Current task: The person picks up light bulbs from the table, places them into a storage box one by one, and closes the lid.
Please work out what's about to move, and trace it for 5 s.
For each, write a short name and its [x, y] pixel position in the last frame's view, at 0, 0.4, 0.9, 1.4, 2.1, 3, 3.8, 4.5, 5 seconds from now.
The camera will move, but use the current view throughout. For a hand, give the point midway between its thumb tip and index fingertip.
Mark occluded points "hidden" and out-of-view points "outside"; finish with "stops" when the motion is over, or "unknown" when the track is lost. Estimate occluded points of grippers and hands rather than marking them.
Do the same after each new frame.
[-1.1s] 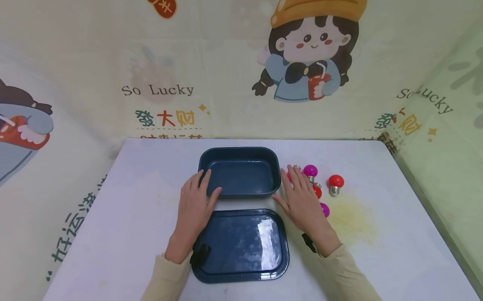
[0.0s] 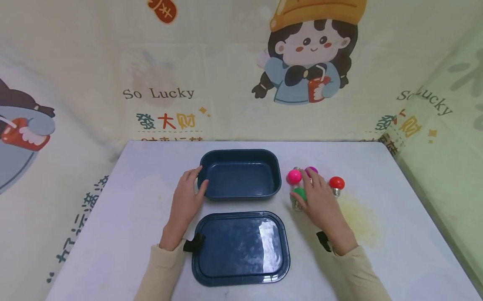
red light bulb: [337, 185] [337, 185] [337, 185] [337, 185] [337, 185] [336, 185] [336, 180] [325, 174] [312, 172]
right hand: [298, 185] [308, 184] [320, 183] [329, 180] [340, 179] [336, 185] [336, 180] [325, 173] [312, 171]

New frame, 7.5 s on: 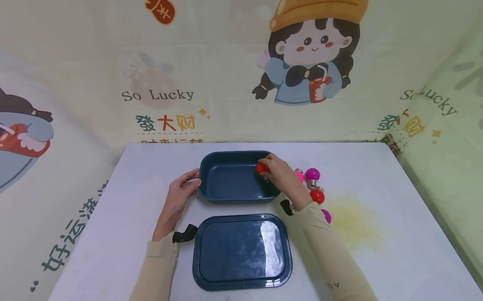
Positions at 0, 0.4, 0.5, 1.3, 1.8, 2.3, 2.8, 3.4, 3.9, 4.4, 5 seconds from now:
right hand: [260, 170] [258, 171] [257, 171] [255, 171] [259, 170] [266, 172] [277, 174] [289, 176] stops

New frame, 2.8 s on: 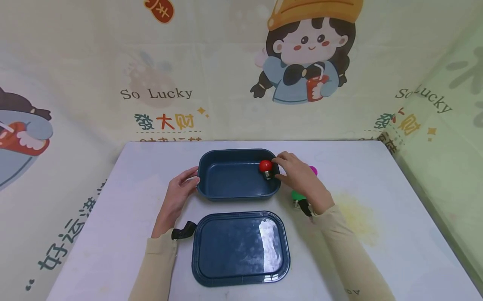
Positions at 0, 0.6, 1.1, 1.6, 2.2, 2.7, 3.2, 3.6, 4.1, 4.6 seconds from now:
pink light bulb: [295, 174] [295, 174] [295, 174] [293, 176] [292, 173] [291, 171] [288, 169] [283, 168] [274, 169] [266, 170]
right hand: [275, 171] [287, 173] [291, 177] [291, 178] [289, 176] [288, 175] [286, 173] [279, 171] [270, 171] [261, 172]

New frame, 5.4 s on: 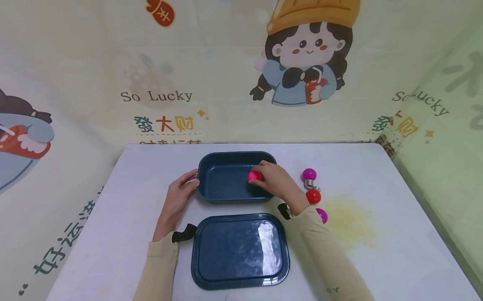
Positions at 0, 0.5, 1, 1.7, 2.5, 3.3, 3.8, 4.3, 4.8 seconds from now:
right hand: [251, 180] [248, 181] [246, 182] [248, 181] [264, 183] [283, 189] [292, 195] [295, 199] [294, 201]

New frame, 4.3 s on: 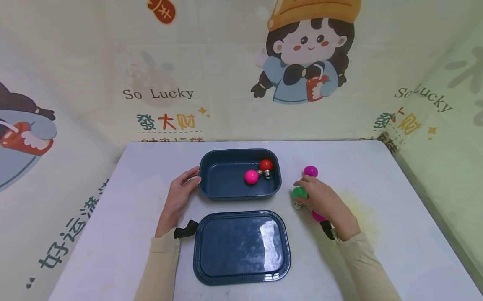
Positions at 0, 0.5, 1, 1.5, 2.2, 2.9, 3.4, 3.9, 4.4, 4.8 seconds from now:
green light bulb: [299, 196] [297, 196] [295, 191] [291, 184] [284, 177] [268, 176] [262, 180] [259, 181] stops
right hand: [296, 196] [295, 198] [294, 194] [291, 187] [283, 179] [266, 178] [260, 181] [256, 182] stops

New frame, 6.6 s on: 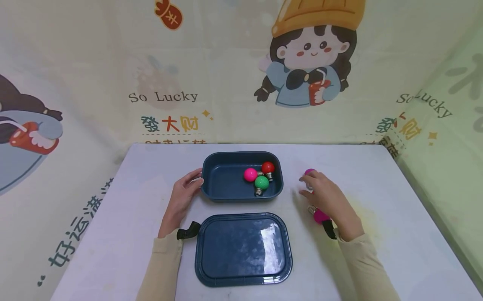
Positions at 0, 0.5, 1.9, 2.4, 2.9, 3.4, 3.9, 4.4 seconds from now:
red light bulb: [318, 196] [318, 196] [318, 193] [311, 186] [296, 180] [282, 178] [267, 178] [256, 180]
right hand: [302, 190] [311, 198] [314, 198] [308, 190] [293, 183] [280, 182] [264, 182] [254, 185]

